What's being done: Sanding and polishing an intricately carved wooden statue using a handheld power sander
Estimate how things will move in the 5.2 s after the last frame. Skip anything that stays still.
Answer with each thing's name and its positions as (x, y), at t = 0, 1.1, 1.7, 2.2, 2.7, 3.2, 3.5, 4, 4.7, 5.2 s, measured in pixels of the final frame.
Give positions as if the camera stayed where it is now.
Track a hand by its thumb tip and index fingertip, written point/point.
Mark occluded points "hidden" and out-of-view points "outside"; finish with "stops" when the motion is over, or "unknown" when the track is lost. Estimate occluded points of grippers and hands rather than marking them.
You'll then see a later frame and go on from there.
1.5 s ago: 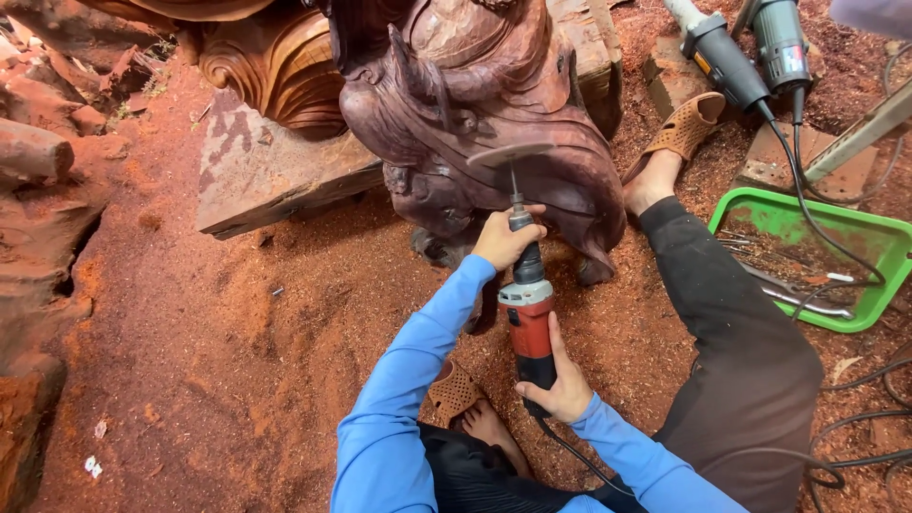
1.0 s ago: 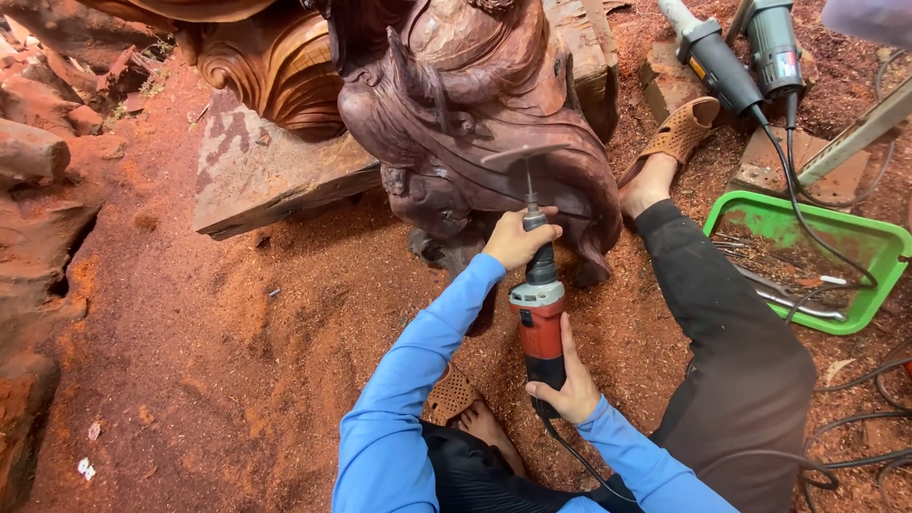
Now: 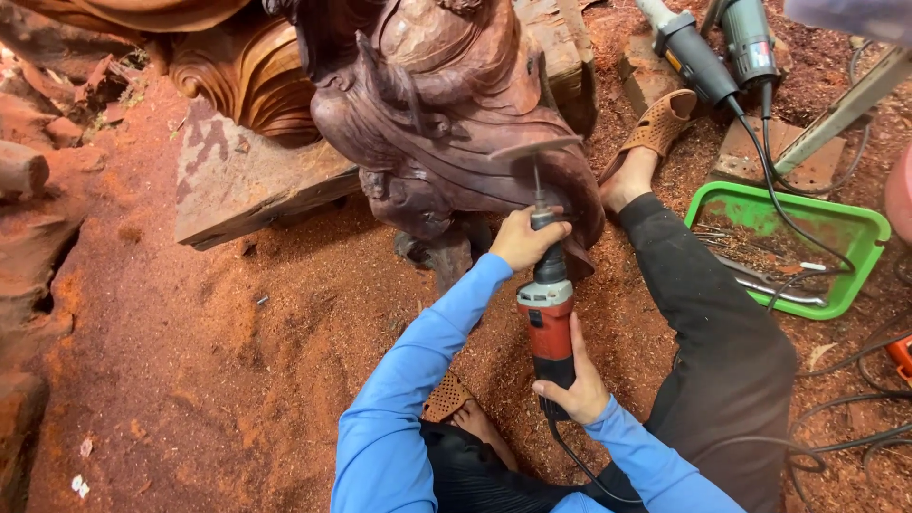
red and black power sander with disc: (546, 299) (548, 289) (531, 291) (528, 286) (532, 285) (532, 289) (546, 283) (553, 287) (560, 279) (572, 277)
left hand: (564, 230)/(560, 215) (569, 218)/(547, 203) (532, 226)/(523, 210) (530, 217)/(519, 208) (530, 217)/(517, 210) (523, 223)/(516, 216) (550, 211)/(537, 200) (561, 218)/(544, 209) (572, 209)/(554, 200) (592, 208)/(577, 205)
right hand: (539, 387)/(571, 314) (527, 379)/(570, 301) (542, 381)/(561, 303) (537, 379)/(557, 299) (546, 377)/(562, 295) (549, 378)/(563, 298) (557, 378)/(576, 294) (565, 383)/(584, 300) (564, 376)/(588, 293) (569, 374)/(599, 295)

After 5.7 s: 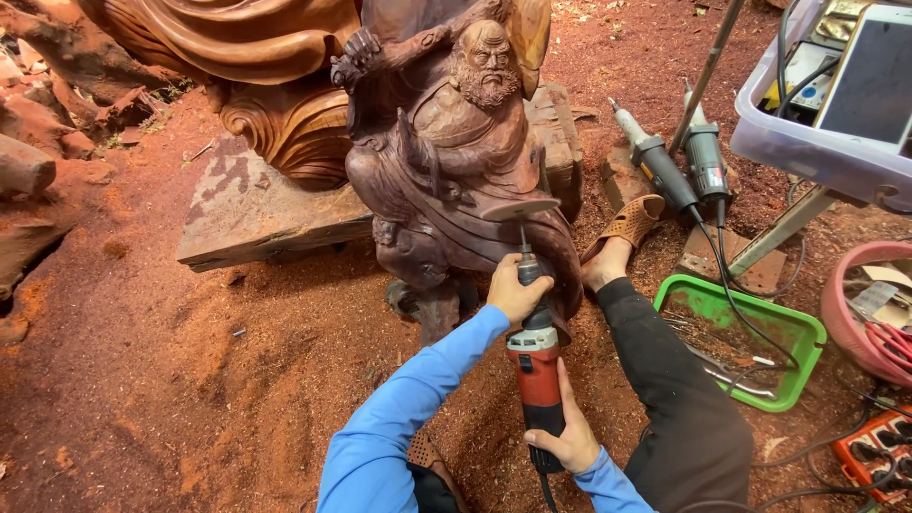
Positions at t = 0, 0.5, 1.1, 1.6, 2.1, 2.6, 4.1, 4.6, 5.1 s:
red and black power sander with disc: (533, 343) (528, 344) (525, 353) (540, 362) (546, 361) (533, 367) (530, 341) stops
left hand: (546, 282)/(528, 262) (539, 283)/(524, 262) (532, 292)/(521, 273) (561, 302)/(540, 278) (572, 303)/(554, 287) (549, 306)/(537, 287) (535, 277)/(519, 268) (530, 285)/(513, 272) (542, 284)/(526, 272)
right hand: (532, 437)/(557, 361) (527, 435)/(553, 361) (528, 444)/(551, 369) (521, 451)/(560, 382) (528, 450)/(568, 381) (524, 456)/(556, 385) (531, 425)/(557, 353) (533, 433)/(555, 360) (532, 430)/(560, 361)

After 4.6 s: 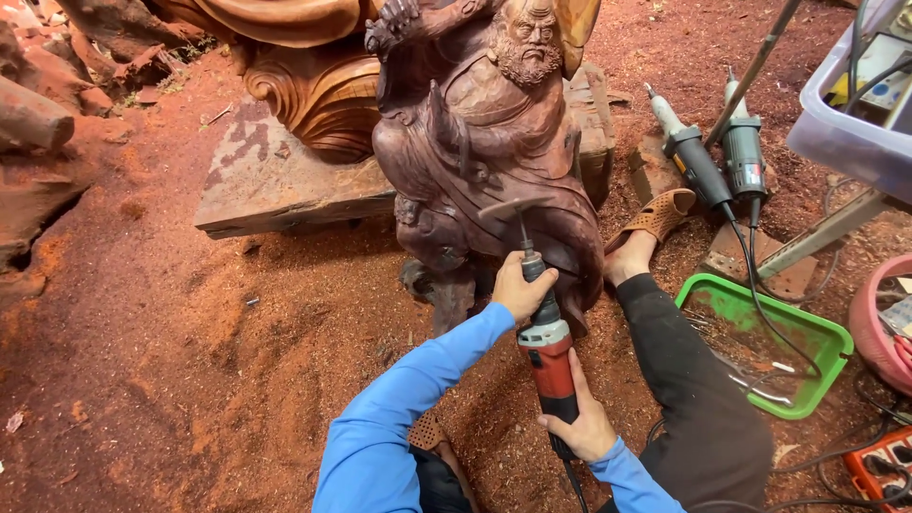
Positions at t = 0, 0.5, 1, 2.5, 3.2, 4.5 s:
red and black power sander with disc: (544, 338) (550, 337) (546, 333) (545, 338) (556, 331) (577, 327)
left hand: (551, 274)/(534, 261) (563, 274)/(547, 261) (553, 270)/(538, 256) (552, 274)/(535, 257) (575, 268)/(559, 270) (608, 269)/(587, 265)
right hand: (545, 423)/(571, 352) (543, 420)/(575, 353) (541, 416)/(572, 348) (545, 421)/(573, 353) (549, 417)/(581, 347) (558, 415)/(595, 347)

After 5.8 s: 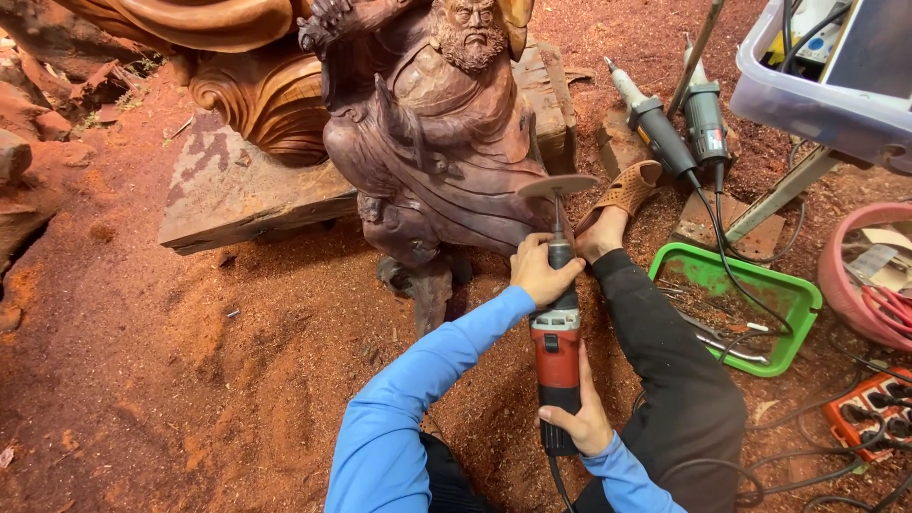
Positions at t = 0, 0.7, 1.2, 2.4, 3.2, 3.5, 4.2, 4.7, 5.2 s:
red and black power sander with disc: (556, 323) (545, 322) (534, 325) (526, 339) (544, 343) (546, 349) (533, 358) (538, 363) (531, 370)
left hand: (579, 265)/(559, 256) (562, 260)/(546, 258) (544, 262)/(530, 262) (531, 276)/(519, 275) (562, 281)/(547, 275) (565, 288)/(548, 281) (549, 297)/(532, 288) (561, 304)/(549, 309) (561, 317)/(540, 294)
right hand: (546, 416)/(577, 341) (542, 410)/(569, 337) (535, 414)/(559, 340) (528, 426)/(553, 351) (535, 429)/(569, 358) (535, 435)/(572, 366) (523, 455)/(557, 378) (513, 455)/(561, 385) (499, 455)/(549, 391)

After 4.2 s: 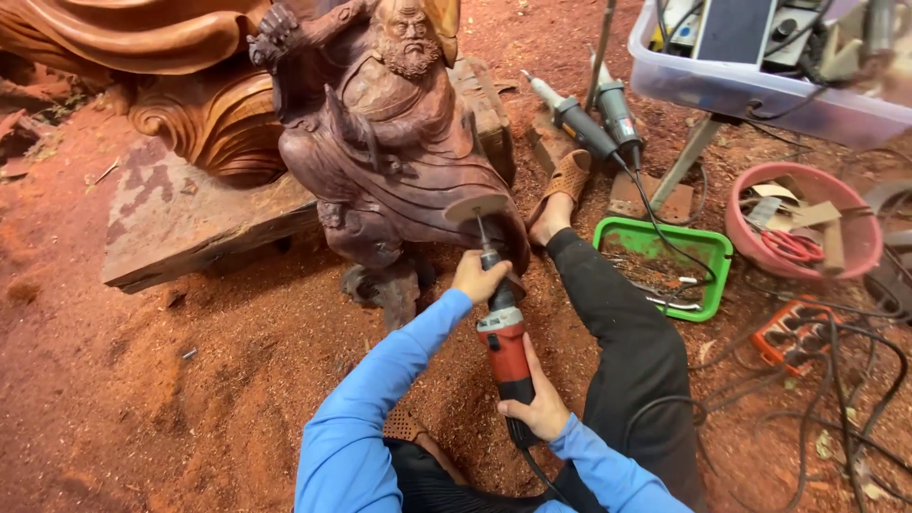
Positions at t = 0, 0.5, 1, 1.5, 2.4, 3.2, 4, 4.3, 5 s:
red and black power sander with disc: (500, 323) (505, 326) (500, 335) (479, 346) (514, 335) (495, 343) (539, 317) (470, 225) (386, 228)
left hand: (506, 267)/(490, 263) (517, 270)/(507, 277) (519, 283)/(498, 267) (479, 285)/(466, 284) (513, 276)/(498, 280) (476, 288)/(470, 288) (480, 271)/(489, 282) (404, 175)/(412, 182) (346, 170)/(319, 156)
right hand: (504, 409)/(524, 336) (495, 411)/(528, 343) (482, 415)/(519, 350) (492, 429)/(509, 356) (531, 421)/(543, 346) (537, 426)/(525, 348) (640, 388)/(601, 310) (568, 306)/(528, 210) (460, 309)/(430, 227)

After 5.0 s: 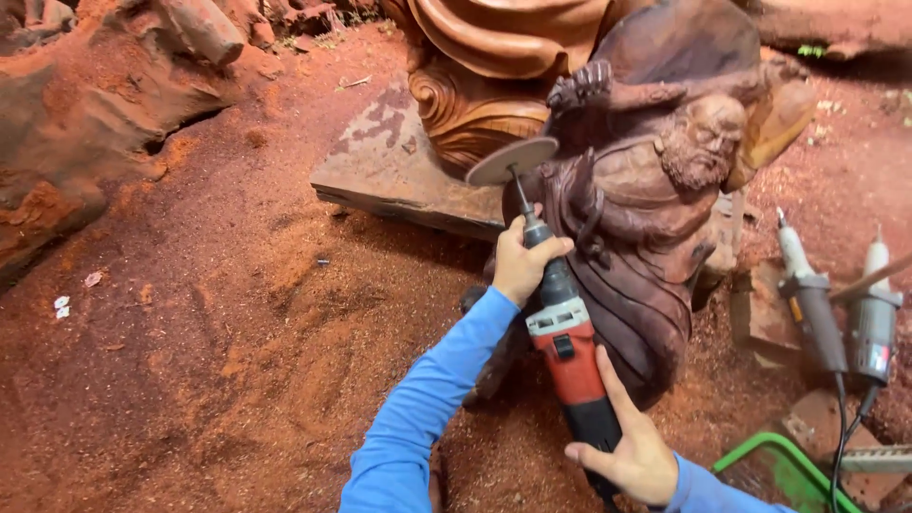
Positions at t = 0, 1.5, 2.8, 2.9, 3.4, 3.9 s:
red and black power sander with disc: (559, 321) (588, 301) (624, 306) (629, 305) (636, 309) (648, 329)
left hand: (563, 247)/(543, 212) (546, 245)/(547, 231) (554, 267)/(564, 252) (559, 266)/(568, 251) (569, 269)/(576, 253) (587, 287)/(593, 278)
right hand: (575, 455)/(601, 352) (692, 411)/(639, 309) (787, 388)/(688, 302) (799, 385)/(698, 298) (807, 398)/(703, 308) (804, 421)/(713, 333)

